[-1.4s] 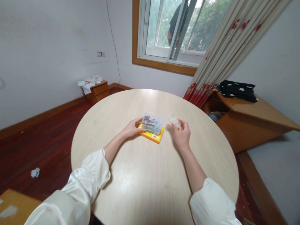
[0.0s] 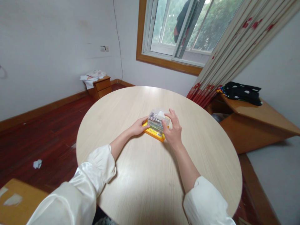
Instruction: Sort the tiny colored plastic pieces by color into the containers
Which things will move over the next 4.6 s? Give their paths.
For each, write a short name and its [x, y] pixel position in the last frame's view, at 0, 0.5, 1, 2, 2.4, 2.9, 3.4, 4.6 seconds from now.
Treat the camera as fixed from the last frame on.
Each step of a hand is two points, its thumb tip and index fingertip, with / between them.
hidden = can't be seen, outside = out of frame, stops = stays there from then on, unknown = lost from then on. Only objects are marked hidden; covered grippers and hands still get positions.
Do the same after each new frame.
yellow flat box: [154, 133] [154, 133] [155, 130] [192, 123] [196, 123] stops
small clear box for cream pieces: [162, 116] [211, 108] stops
left hand: [151, 127]/[155, 117] [150, 128]/[154, 118] [138, 116]/[140, 112] [137, 115]/[138, 119] [137, 115]/[138, 119] [139, 117]/[139, 122] [148, 132]/[147, 123] [142, 123]/[140, 129]
right hand: [163, 121]/[163, 116] [162, 130]/[164, 119] [140, 141]/[138, 129] [173, 122]/[177, 116] [176, 123]/[181, 117] [152, 134]/[155, 122] [153, 134]/[159, 123] [166, 127]/[165, 133]

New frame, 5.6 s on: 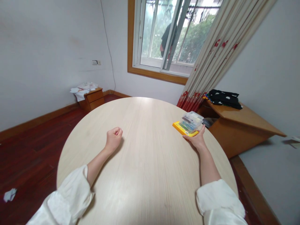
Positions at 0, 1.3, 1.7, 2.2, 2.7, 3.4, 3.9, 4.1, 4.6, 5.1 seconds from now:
yellow flat box: [185, 131] [154, 134] stops
small clear box for cream pieces: [196, 117] [196, 117] [160, 117] [138, 147] [135, 146] [136, 145] [142, 147] [142, 147] [147, 144] [149, 147]
tiny cream plastic pieces: hidden hidden hidden hidden hidden hidden [141, 155] [140, 156] [144, 168] [144, 168]
left hand: [121, 130]/[114, 136] [121, 131]/[116, 135] [122, 131]/[116, 136] [135, 136]/[146, 140] [133, 138]/[141, 141] [135, 137]/[140, 141] [139, 136]/[148, 142] [141, 138]/[147, 140] [147, 146]/[150, 138] [147, 155]/[148, 141]
right hand: [182, 133]/[205, 123] [160, 120]/[162, 111] [158, 121]/[160, 113] [140, 151]/[140, 140] [136, 149]/[135, 140] [139, 148]/[136, 139] [152, 142]/[146, 141] [154, 141]/[149, 141] [156, 140]/[152, 137] [155, 144]/[151, 135]

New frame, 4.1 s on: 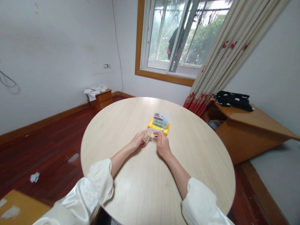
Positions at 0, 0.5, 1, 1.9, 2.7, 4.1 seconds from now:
small clear box for cream pieces: [149, 136] [153, 134] [154, 138] [137, 125] [146, 130] [146, 129]
tiny cream plastic pieces: [147, 138] [151, 146] stops
left hand: [148, 129]/[152, 133] [153, 136]/[155, 131] [153, 145]/[154, 134] [131, 123]/[139, 124] [144, 130]/[144, 125] [143, 133]/[143, 129]
right hand: [159, 133]/[154, 134] [161, 133]/[157, 131] [160, 137]/[157, 130] [156, 134]/[153, 128] [150, 138]/[148, 138] [149, 139]/[146, 138]

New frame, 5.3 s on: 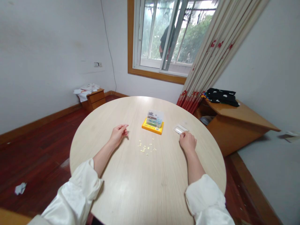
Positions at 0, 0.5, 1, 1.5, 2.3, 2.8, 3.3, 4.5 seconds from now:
clear box for brown pieces: [155, 116] [155, 116] [155, 117] [156, 119] [145, 127] [135, 131] [141, 132] [143, 132]
tiny brown plastic pieces: [151, 114] [151, 114] [151, 115] [152, 121] [144, 131] [143, 133] [141, 135] [144, 135]
left hand: [128, 126]/[128, 126] [126, 124]/[126, 125] [126, 125]/[128, 126] [130, 127]/[131, 128] [135, 128]/[138, 127] [134, 126]/[137, 129] [138, 131]/[144, 127] [141, 138]/[145, 137]
right hand: [183, 135]/[182, 135] [171, 128]/[171, 122] [158, 125]/[160, 117] [158, 126]/[160, 124] [150, 129]/[148, 128] [137, 138]/[133, 135] [138, 135]/[147, 121] [142, 139]/[145, 122]

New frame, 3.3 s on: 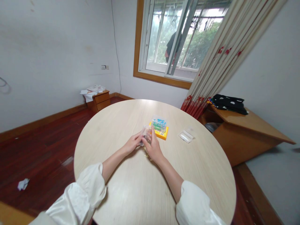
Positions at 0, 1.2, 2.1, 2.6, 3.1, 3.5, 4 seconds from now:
clear box for brown pieces: [146, 136] [148, 137] [151, 137] [153, 136] [153, 137] [153, 139] [149, 137]
tiny brown plastic pieces: [146, 139] [148, 139] [146, 151] [148, 147] stops
left hand: [144, 135]/[148, 131] [145, 142]/[150, 141] [146, 142]/[151, 133] [145, 143]/[151, 135] [141, 141]/[149, 135] [138, 141]/[147, 137] [136, 135]/[142, 130]
right hand: [143, 139]/[152, 125] [147, 143]/[151, 126] [150, 146]/[155, 127] [155, 146]/[157, 125] [157, 146]/[153, 130] [158, 146]/[151, 132] [151, 143]/[155, 127]

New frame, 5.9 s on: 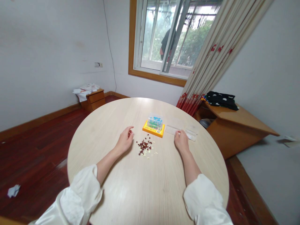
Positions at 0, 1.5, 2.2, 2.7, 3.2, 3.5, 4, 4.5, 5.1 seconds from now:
yellow flat box: [154, 129] [144, 128] [143, 129] [139, 126] [135, 125] stops
clear box for blue pieces: [156, 121] [156, 121] [144, 120] [157, 129] [144, 136] [142, 137] [145, 140] [145, 138] [147, 138]
tiny blue plastic pieces: [157, 120] [157, 120] [146, 121] [158, 131] [148, 139] [147, 141] [146, 145] [145, 141] [144, 141]
left hand: [132, 133]/[134, 128] [135, 136]/[137, 129] [137, 137]/[139, 132] [133, 133]/[134, 129] [142, 139]/[140, 125] [144, 139]/[140, 127] [145, 142]/[141, 129] [146, 145]/[142, 124] [144, 146]/[145, 127]
right hand: [177, 132]/[176, 132] [154, 133]/[152, 129] [144, 125]/[146, 119] [155, 131]/[158, 125] [145, 141]/[145, 131] [144, 142]/[141, 134] [151, 139]/[145, 138] [156, 135]/[151, 135] [161, 134]/[156, 135]

